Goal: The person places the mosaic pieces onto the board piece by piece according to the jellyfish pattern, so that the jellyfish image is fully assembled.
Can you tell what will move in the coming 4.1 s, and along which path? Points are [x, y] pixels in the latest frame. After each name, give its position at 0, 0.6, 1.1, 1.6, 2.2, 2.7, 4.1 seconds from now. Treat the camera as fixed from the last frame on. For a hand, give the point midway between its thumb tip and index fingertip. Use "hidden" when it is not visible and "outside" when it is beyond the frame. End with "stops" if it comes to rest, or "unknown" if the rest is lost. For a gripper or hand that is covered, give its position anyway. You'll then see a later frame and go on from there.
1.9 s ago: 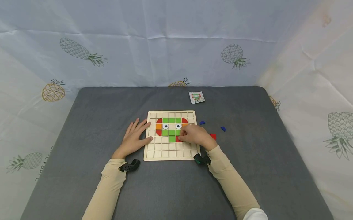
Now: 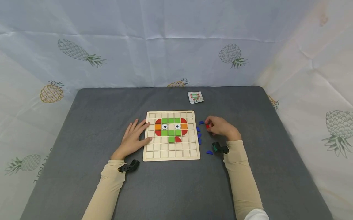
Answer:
red quarter-circle tile: [208, 126] [208, 123] [201, 119] [193, 118] [185, 123] [175, 129] [165, 139]
right hand: [208, 127] [207, 125] [201, 118] [194, 118] [184, 124] [175, 128] [164, 138]

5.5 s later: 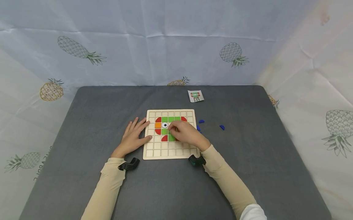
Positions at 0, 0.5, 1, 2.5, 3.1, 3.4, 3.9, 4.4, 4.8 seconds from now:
blue semicircle tile: hidden hidden [210, 151] [209, 152] [209, 145] [206, 139] [198, 134] [189, 133] [182, 139]
right hand: [169, 132] [182, 125] [203, 133] [209, 154] [208, 146] [206, 141] [198, 135] [190, 135] [183, 139]

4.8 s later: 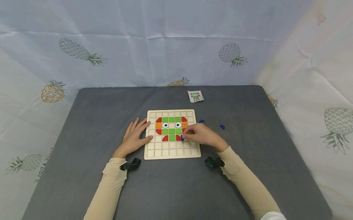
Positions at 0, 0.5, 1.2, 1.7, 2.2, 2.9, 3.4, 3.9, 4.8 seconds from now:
blue semicircle tile: [183, 138] [180, 143] stops
right hand: [184, 139] [181, 143] [181, 144] [180, 138] [195, 124] [202, 117] [201, 120] [201, 122] [199, 119]

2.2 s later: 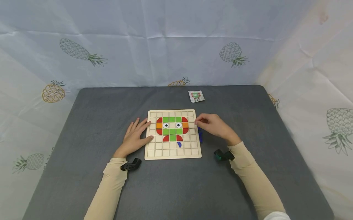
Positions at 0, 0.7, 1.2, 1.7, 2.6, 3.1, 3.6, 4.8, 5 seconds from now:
blue semicircle tile: [202, 121] [202, 121] [202, 121] [204, 121] [201, 118] [195, 123] [187, 133] [181, 152] [181, 152]
right hand: [195, 124] [202, 117] [202, 120] [202, 122] [199, 119] [194, 125] [186, 136] [179, 152] [179, 153]

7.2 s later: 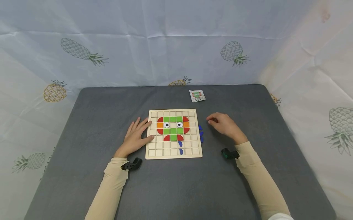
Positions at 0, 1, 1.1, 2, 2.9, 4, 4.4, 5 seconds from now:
blue semicircle tile: hidden [223, 126] [223, 126] [220, 124] [207, 119] [190, 122] [183, 129] [176, 137]
right hand: [209, 122] [226, 125] [226, 125] [222, 126] [206, 120] [190, 125] [183, 129] [176, 138]

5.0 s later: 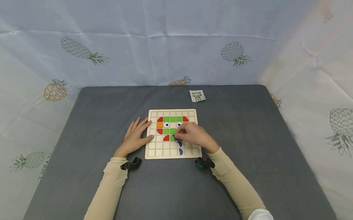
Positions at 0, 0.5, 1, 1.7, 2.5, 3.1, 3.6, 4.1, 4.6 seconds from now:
blue semicircle tile: [175, 137] [173, 142] stops
right hand: [175, 138] [172, 143] [172, 145] [173, 147] [180, 136] [192, 126] [200, 126] [200, 127] [201, 129]

